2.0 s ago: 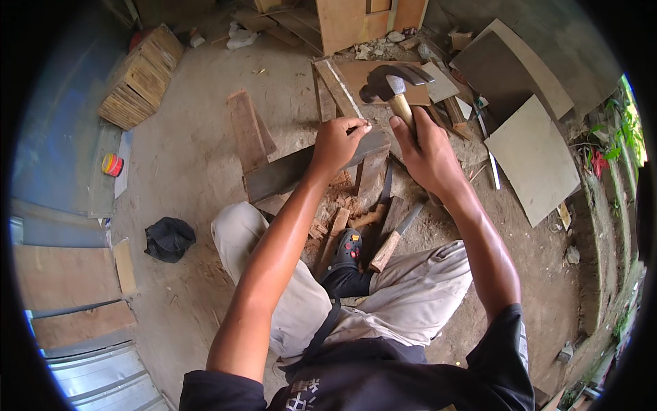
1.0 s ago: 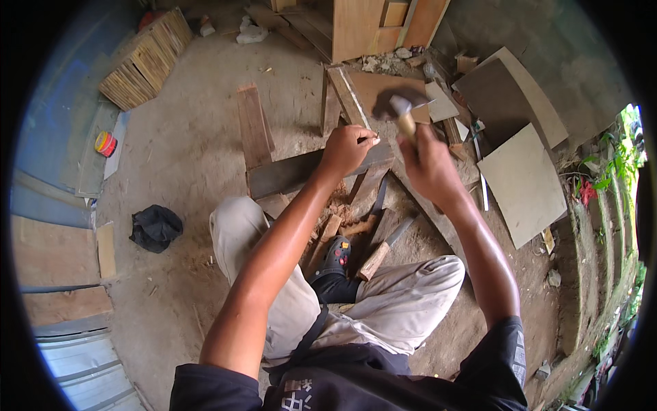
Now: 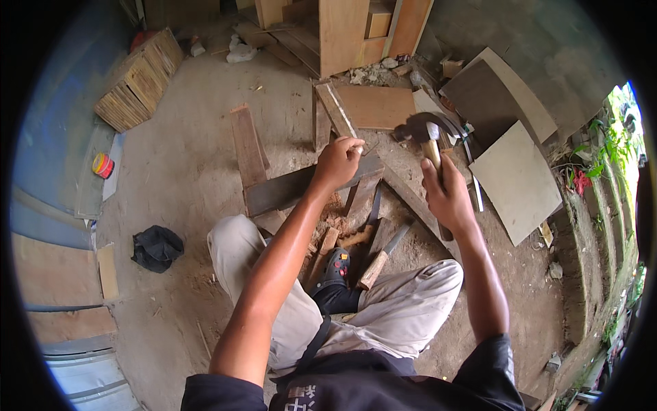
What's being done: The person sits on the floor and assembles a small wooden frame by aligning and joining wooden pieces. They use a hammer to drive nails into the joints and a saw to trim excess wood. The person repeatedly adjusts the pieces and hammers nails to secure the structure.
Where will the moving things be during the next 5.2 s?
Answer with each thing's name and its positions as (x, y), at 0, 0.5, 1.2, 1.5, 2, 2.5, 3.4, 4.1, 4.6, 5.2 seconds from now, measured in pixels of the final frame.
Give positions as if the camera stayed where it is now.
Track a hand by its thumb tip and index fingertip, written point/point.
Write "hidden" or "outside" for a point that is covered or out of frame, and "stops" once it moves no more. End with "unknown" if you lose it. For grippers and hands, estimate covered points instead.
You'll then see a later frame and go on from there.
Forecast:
claw hammer with wooden handle: (431, 150) (409, 224) (392, 126) (391, 121) (389, 131) (408, 139) (408, 169) (408, 172) (411, 153) (402, 140)
left hand: (359, 147)/(362, 144) (367, 152)/(363, 146) (365, 154)/(360, 152) (365, 155)/(360, 151) (366, 156)/(359, 153) (367, 184)/(335, 155) (360, 187)/(335, 153) (360, 186)/(340, 149) (362, 184)/(341, 151) (362, 185)/(338, 161)
right hand: (423, 165)/(428, 176) (403, 226)/(401, 237) (386, 141)/(398, 150) (386, 138)/(399, 145) (387, 147)/(400, 147) (402, 150)/(412, 161) (410, 166)/(400, 179) (406, 168)/(398, 181) (405, 159)/(405, 174) (397, 150)/(409, 158)

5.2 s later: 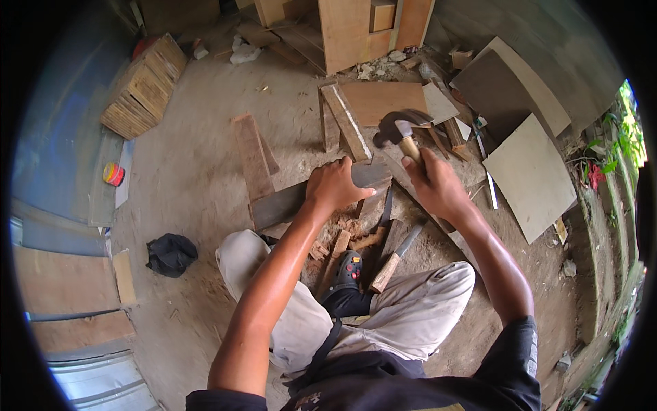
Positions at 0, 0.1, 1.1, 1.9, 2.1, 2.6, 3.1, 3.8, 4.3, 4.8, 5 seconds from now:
claw hammer with wooden handle: (410, 147) (412, 138) (403, 146) (400, 169) (433, 134) (419, 137) (411, 130) (411, 137) (418, 120) (405, 147) (431, 114)
right hand: (405, 159)/(418, 165) (410, 153)/(420, 159) (405, 157)/(418, 158) (399, 174)/(408, 169) (417, 161)/(426, 161) (420, 137)/(420, 154) (411, 138)/(413, 154) (411, 146)/(420, 158) (413, 144)/(422, 145) (407, 157)/(419, 159) (422, 138)/(433, 145)

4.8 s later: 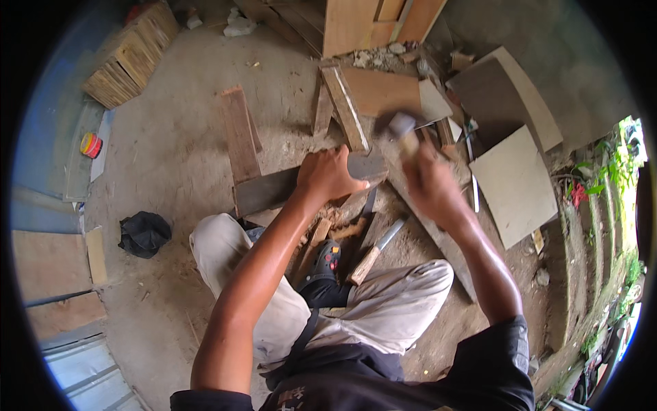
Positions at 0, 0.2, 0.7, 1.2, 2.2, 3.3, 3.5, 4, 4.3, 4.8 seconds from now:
claw hammer with wooden handle: (408, 143) (441, 115) (418, 141) (424, 183) (380, 245) (393, 172) (413, 170) (407, 165) (413, 161) (408, 181)
wooden frame section with dark plank: (287, 185) (286, 186) (286, 187) (296, 187) (409, 184) stops
left hand: (363, 184)/(340, 159) (362, 184)/(339, 158) (365, 185)/(340, 158) (360, 187)/(337, 147) (331, 181)/(312, 145) (322, 155)/(299, 135) (333, 110)/(318, 114) (335, 111)/(329, 116) stops
right hand: (409, 154)/(420, 157) (429, 137)/(437, 146) (408, 154)/(417, 153) (409, 191)/(412, 199) (376, 244)/(370, 245) (394, 170)/(381, 180) (411, 167)/(397, 174) (401, 166)/(386, 174) (409, 161)/(395, 168) (407, 181)/(393, 190)

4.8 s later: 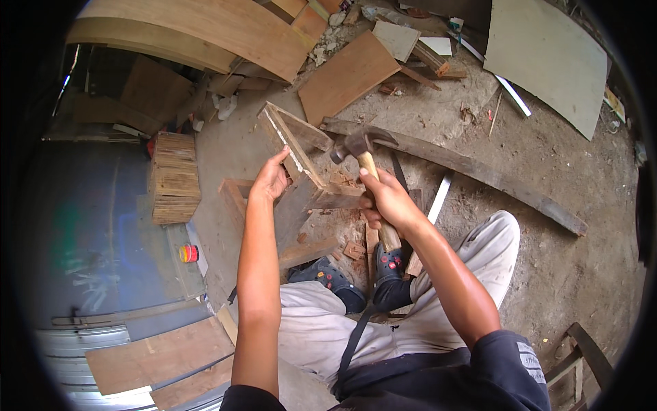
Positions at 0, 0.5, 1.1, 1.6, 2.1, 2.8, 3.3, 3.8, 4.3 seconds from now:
claw hammer with wooden handle: (368, 166) (402, 233) (405, 229) (393, 226) (400, 222) (385, 196) (372, 186) (348, 176) (363, 170)
wooden frame section with dark plank: (293, 212) (293, 212) (306, 195) (307, 178) (303, 175) (287, 221) (289, 224) (292, 214) (269, 206)
left hand: (285, 142)/(295, 148) (277, 134)/(289, 137) (274, 137)/(286, 143) (272, 142)/(278, 158) (276, 136)/(279, 154) (285, 177)/(289, 197) (288, 172)/(291, 190) (294, 168)/(294, 186) (264, 174)/(270, 182)
right hand: (362, 169)/(360, 185) (398, 235)/(395, 243) (400, 230)/(398, 237) (389, 229)/(388, 240) (396, 225)/(396, 236) (383, 200)/(376, 210) (364, 190)/(362, 199) (323, 205)/(352, 174) (334, 195)/(361, 175)

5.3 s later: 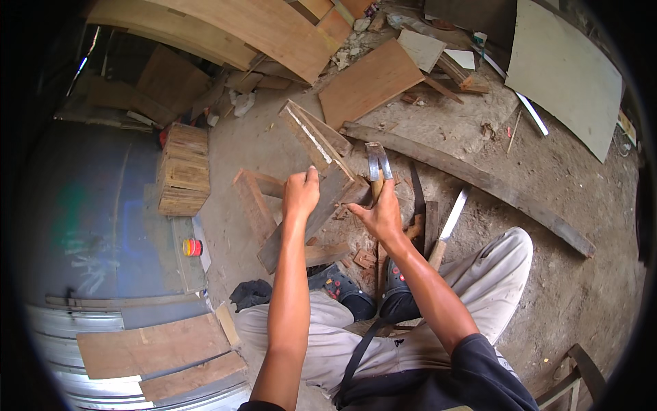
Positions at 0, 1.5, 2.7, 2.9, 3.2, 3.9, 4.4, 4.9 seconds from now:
claw hammer with wooden handle: (378, 179) (378, 179) (381, 176) (381, 176) (382, 176) (404, 167) (310, 142) (284, 140)
wooden frame section with dark plank: (312, 214) (314, 211) (316, 212) (316, 213) (316, 214) (292, 234) (293, 236) (298, 234)
left hand: (314, 167)/(310, 184) (314, 167)/(311, 183) (318, 164)/(318, 180) (319, 165)/(319, 180) (319, 166)/(318, 181) (324, 164)/(330, 174) (328, 166)/(337, 175) (333, 170)/(339, 176)
right hand: (349, 206)/(379, 180) (349, 205)/(379, 181) (352, 203)/(380, 177) (353, 203)/(380, 176) (352, 202)/(380, 177) (390, 182)/(403, 179) (308, 182)/(333, 167) (280, 178)/(308, 171)

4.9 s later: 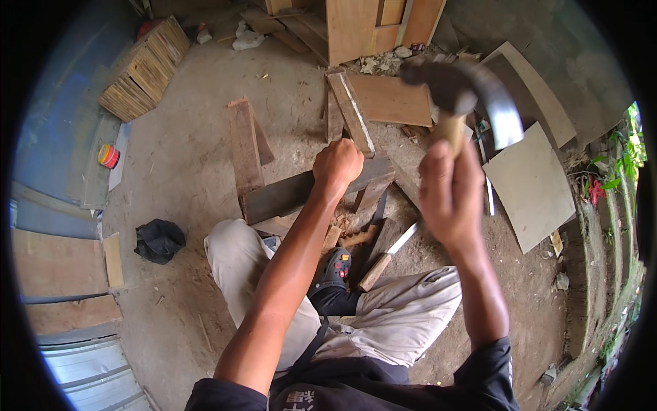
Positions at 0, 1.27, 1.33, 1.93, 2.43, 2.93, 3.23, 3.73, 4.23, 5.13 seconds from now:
claw hammer with wooden handle: (450, 125) (460, 163) (424, 167) (442, 141) (464, 116) (435, 229) (388, 266) (361, 263) (352, 276) (352, 276)
wooden frame section with dark plank: (298, 192) (297, 193) (297, 193) (297, 193) (297, 193) (297, 193) (297, 193) (308, 184) stops
left hand: (352, 152)/(347, 159) (347, 147)/(342, 145) (346, 147)/(341, 145) (342, 140)/(338, 134) (337, 136)/(336, 128) (349, 130)/(350, 126) (214, 210)/(223, 196) (225, 206)/(248, 187) (233, 169)/(252, 174) (244, 170)/(266, 174)
right hand: (437, 147)/(427, 152) (429, 167)/(425, 173) (403, 167)/(410, 177) (431, 159)/(427, 171) (434, 152)/(423, 161) (419, 237)/(414, 242) (376, 276)/(380, 283) (357, 271)/(366, 260) (317, 208)/(305, 161) (316, 208)/(310, 160)

